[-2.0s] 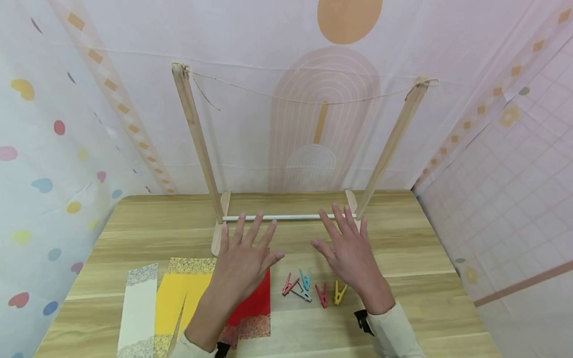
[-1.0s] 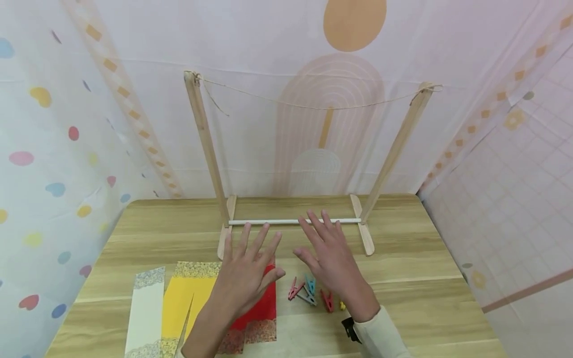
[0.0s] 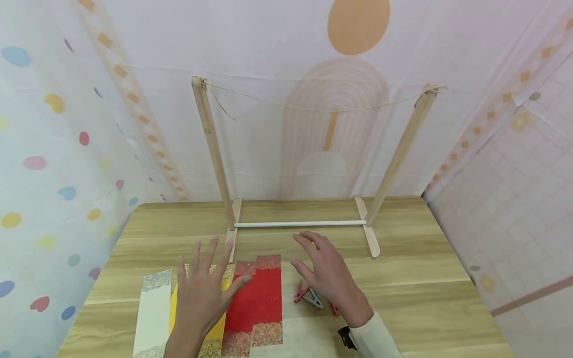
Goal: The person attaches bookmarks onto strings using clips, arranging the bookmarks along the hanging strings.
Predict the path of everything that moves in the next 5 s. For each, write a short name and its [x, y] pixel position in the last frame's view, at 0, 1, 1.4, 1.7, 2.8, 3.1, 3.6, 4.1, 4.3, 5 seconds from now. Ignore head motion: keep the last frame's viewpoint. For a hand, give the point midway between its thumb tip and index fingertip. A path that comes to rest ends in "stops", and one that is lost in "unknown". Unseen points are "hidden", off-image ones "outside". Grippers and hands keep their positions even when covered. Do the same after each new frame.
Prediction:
cream bookmark: [153, 317] [153, 317] [157, 304] [153, 308] [152, 307] [152, 306] [146, 303] [150, 281] [162, 268] [193, 240]
red clip: [300, 292] [300, 292] [300, 292] [300, 294] [300, 294] [299, 291] [294, 285] [298, 272] [298, 262] [300, 239]
left hand: [230, 256] [154, 268] [145, 278] [142, 292] unknown
right hand: [279, 248] [282, 274] [283, 283] [284, 287] [285, 289] [285, 288] [283, 281] [285, 268] [284, 259] [286, 234]

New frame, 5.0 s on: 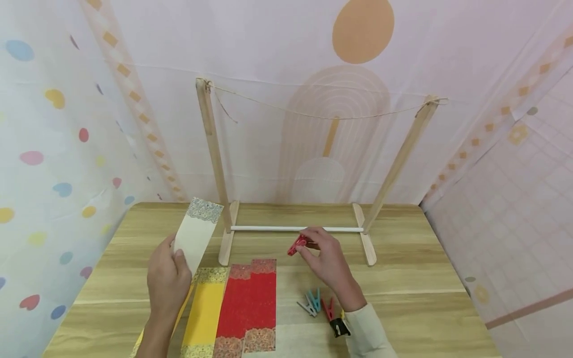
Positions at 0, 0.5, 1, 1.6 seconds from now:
cream bookmark: [191, 244] [198, 231] [199, 215] [202, 202]
red clip: [297, 245] [293, 223] [283, 202] [275, 187]
left hand: [166, 243] [173, 232] [174, 217] [174, 204]
right hand: [283, 239] [278, 220] [271, 200] [262, 186]

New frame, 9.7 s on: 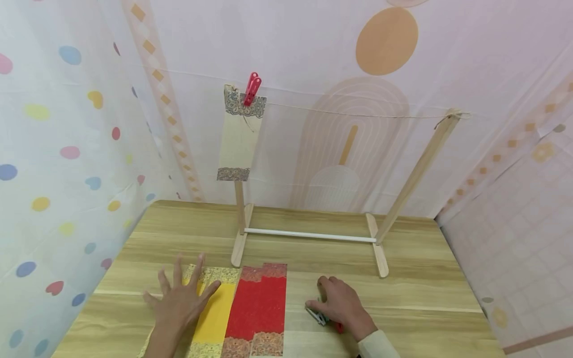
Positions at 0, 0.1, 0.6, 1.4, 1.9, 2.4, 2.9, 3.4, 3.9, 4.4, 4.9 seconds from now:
yellow bookmark: [182, 303] [182, 303] [175, 304] [171, 306] [173, 304] [169, 306] [170, 302] [176, 288] [185, 278] [191, 272] [198, 259]
gray clip: [316, 316] [316, 316] [315, 318] [315, 306] [316, 304] [321, 298] [328, 285] [326, 272] [325, 256] [328, 240] [330, 223]
left hand: [199, 267] [195, 268] [180, 276] [181, 292] [182, 289] [181, 281] [180, 275] [180, 261] [185, 250] [183, 244] [186, 234]
right hand: [298, 292] [298, 295] [299, 306] [303, 297] [303, 295] [309, 286] [317, 273] [315, 262] [313, 248] [316, 234] [318, 217]

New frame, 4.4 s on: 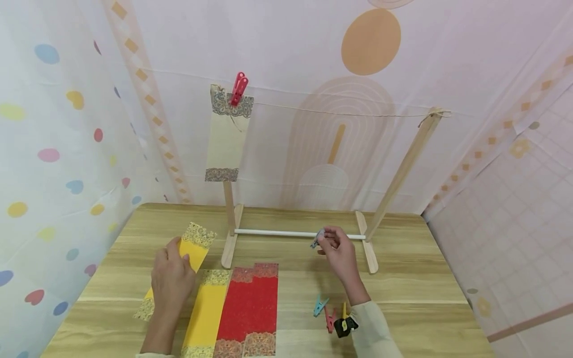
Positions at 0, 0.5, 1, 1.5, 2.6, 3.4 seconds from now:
yellow bookmark: [177, 272] [183, 259] [197, 243] [211, 227] [231, 193] [245, 169]
gray clip: [318, 239] [320, 221] [317, 203] [313, 186] [307, 158] [298, 131]
left hand: [172, 247] [175, 236] [187, 222] [199, 209] [216, 178] [225, 158]
right hand: [306, 232] [308, 216] [305, 199] [302, 183] [297, 155] [289, 130]

